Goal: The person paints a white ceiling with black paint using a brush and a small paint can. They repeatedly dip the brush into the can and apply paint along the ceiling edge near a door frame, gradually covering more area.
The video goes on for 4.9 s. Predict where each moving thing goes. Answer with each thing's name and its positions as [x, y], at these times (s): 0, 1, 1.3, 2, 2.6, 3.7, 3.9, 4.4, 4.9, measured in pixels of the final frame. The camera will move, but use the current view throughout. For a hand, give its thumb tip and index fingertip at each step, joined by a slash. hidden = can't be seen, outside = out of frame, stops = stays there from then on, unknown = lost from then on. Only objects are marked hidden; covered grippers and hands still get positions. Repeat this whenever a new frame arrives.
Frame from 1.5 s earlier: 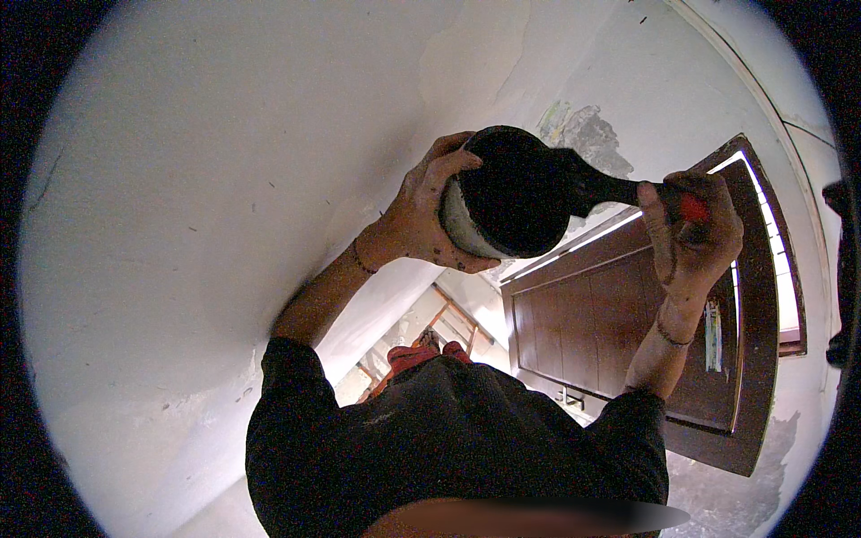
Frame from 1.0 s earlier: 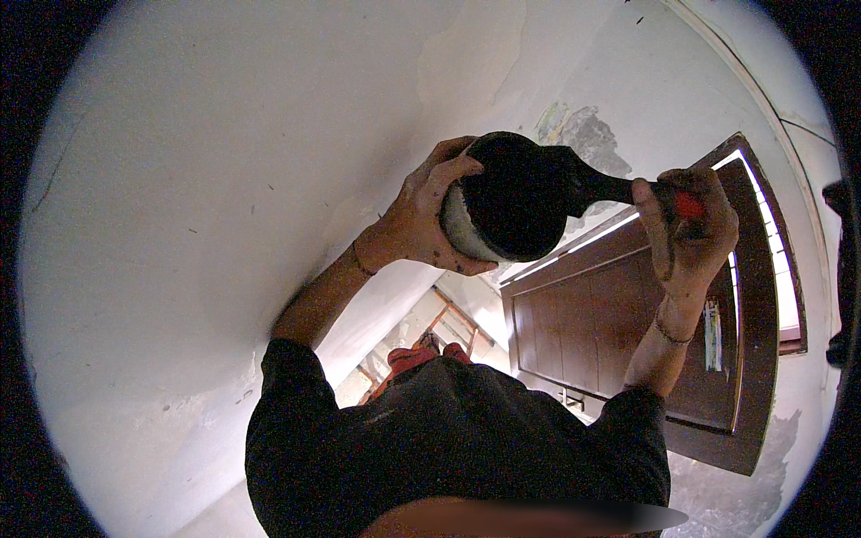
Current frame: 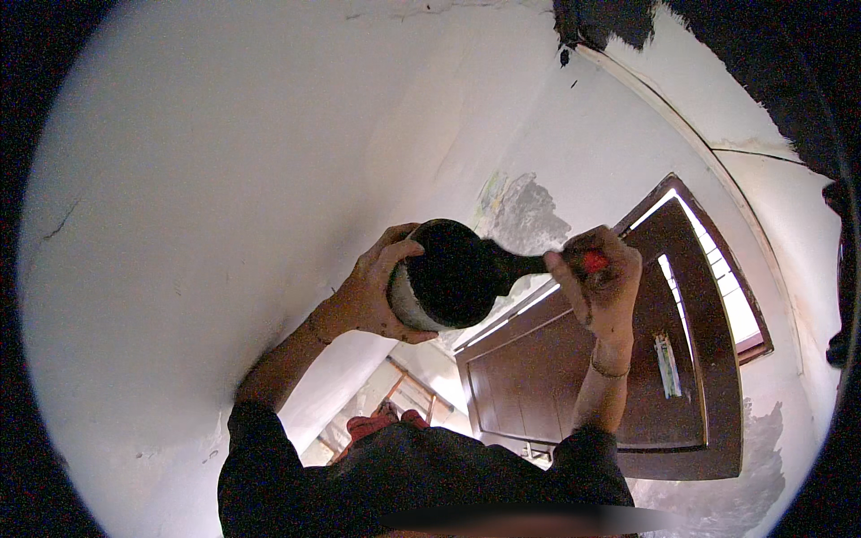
black paintbrush with red-tipped handle: [513, 266] [521, 268] [538, 258] [606, 97] [612, 69] [612, 66] [607, 77] [614, 65] [635, 61]
right hand: [546, 257]/[568, 255] [561, 250]/[581, 254] [592, 252]/[587, 250] [600, 110]/[595, 109] [612, 76]/[609, 76] [605, 71]/[607, 73] [592, 81]/[597, 86] [598, 76]/[598, 81] [620, 86]/[622, 82]

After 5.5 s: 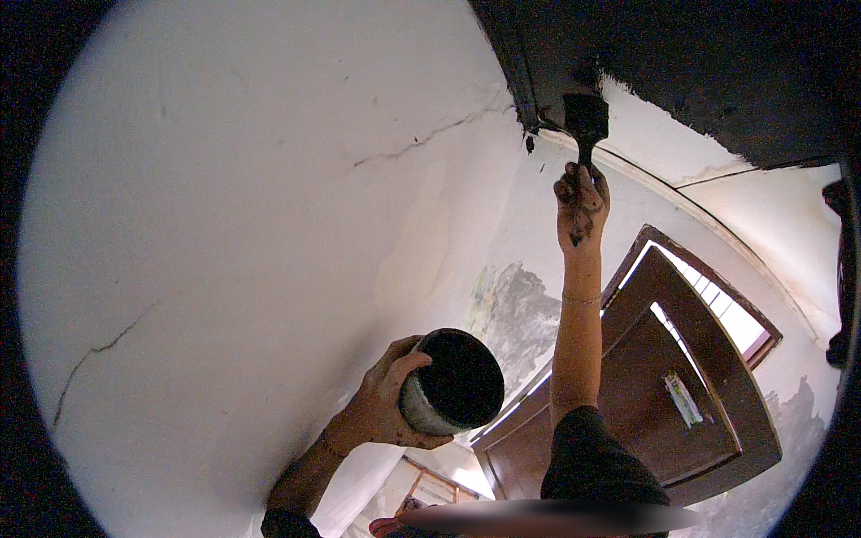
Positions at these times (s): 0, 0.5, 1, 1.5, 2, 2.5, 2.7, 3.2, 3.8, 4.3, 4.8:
black paintbrush with red-tipped handle: [585, 136] [593, 131] [605, 111] [589, 156] [632, 117] [592, 163] [597, 153] [636, 116] [576, 275] [500, 392] [493, 373]
left hand: [445, 434]/[435, 357] [446, 435]/[435, 355] [444, 438]/[433, 356] [446, 434]/[435, 354] [442, 441]/[433, 359] [445, 442]/[432, 360] [444, 440]/[434, 360] [444, 441]/[433, 361] [445, 431]/[425, 356] [454, 435]/[439, 380] [447, 428]/[430, 357]
right hand: [581, 170]/[578, 165] [593, 141]/[590, 143] [601, 151]/[598, 153] [587, 178]/[573, 187] [634, 146]/[609, 159] [586, 177]/[573, 191] [591, 157]/[578, 169] [620, 146]/[602, 164] [594, 311]/[592, 320] [522, 402]/[520, 388] [522, 382]/[527, 368]

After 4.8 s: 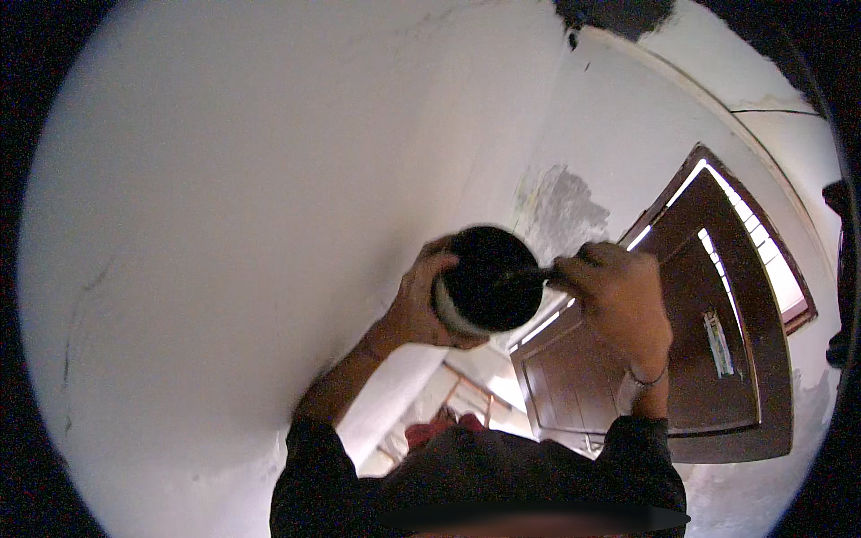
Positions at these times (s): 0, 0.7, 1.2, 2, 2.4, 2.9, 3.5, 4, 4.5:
black paintbrush with red-tipped handle: [529, 276] [571, 248] [604, 235] [625, 217] [632, 214] [629, 216] [556, 279] [550, 282] [548, 282]
right hand: [559, 288]/[566, 274] [614, 252]/[621, 238] [663, 244]/[674, 224] [690, 232]/[698, 217] [697, 231]/[706, 218] [691, 236]/[698, 224] [600, 276]/[607, 267] [595, 272]/[602, 269] [592, 275]/[599, 272]

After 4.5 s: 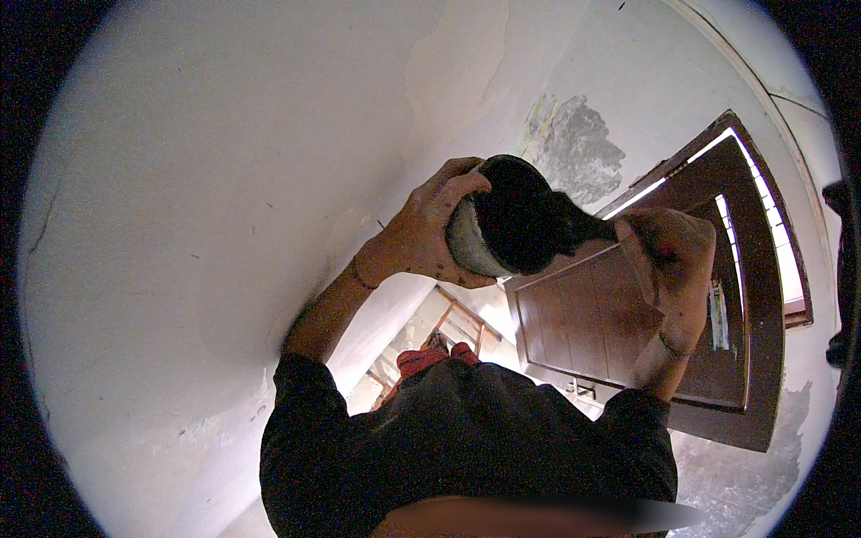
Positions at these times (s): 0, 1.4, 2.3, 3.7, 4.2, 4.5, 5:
small paint can: [499, 217] [502, 226] [479, 211] stops
black paintbrush with red-tipped handle: [573, 225] [577, 239] [744, 48] [707, 29] hidden [743, 12] outside
left hand: [486, 275]/[492, 182] [485, 281]/[496, 191] [459, 276]/[451, 177] [460, 285]/[454, 182] stops
right hand: [623, 225]/[630, 222] [623, 226]/[628, 227] [723, 67]/[710, 69] [702, 31]/[686, 39] unknown

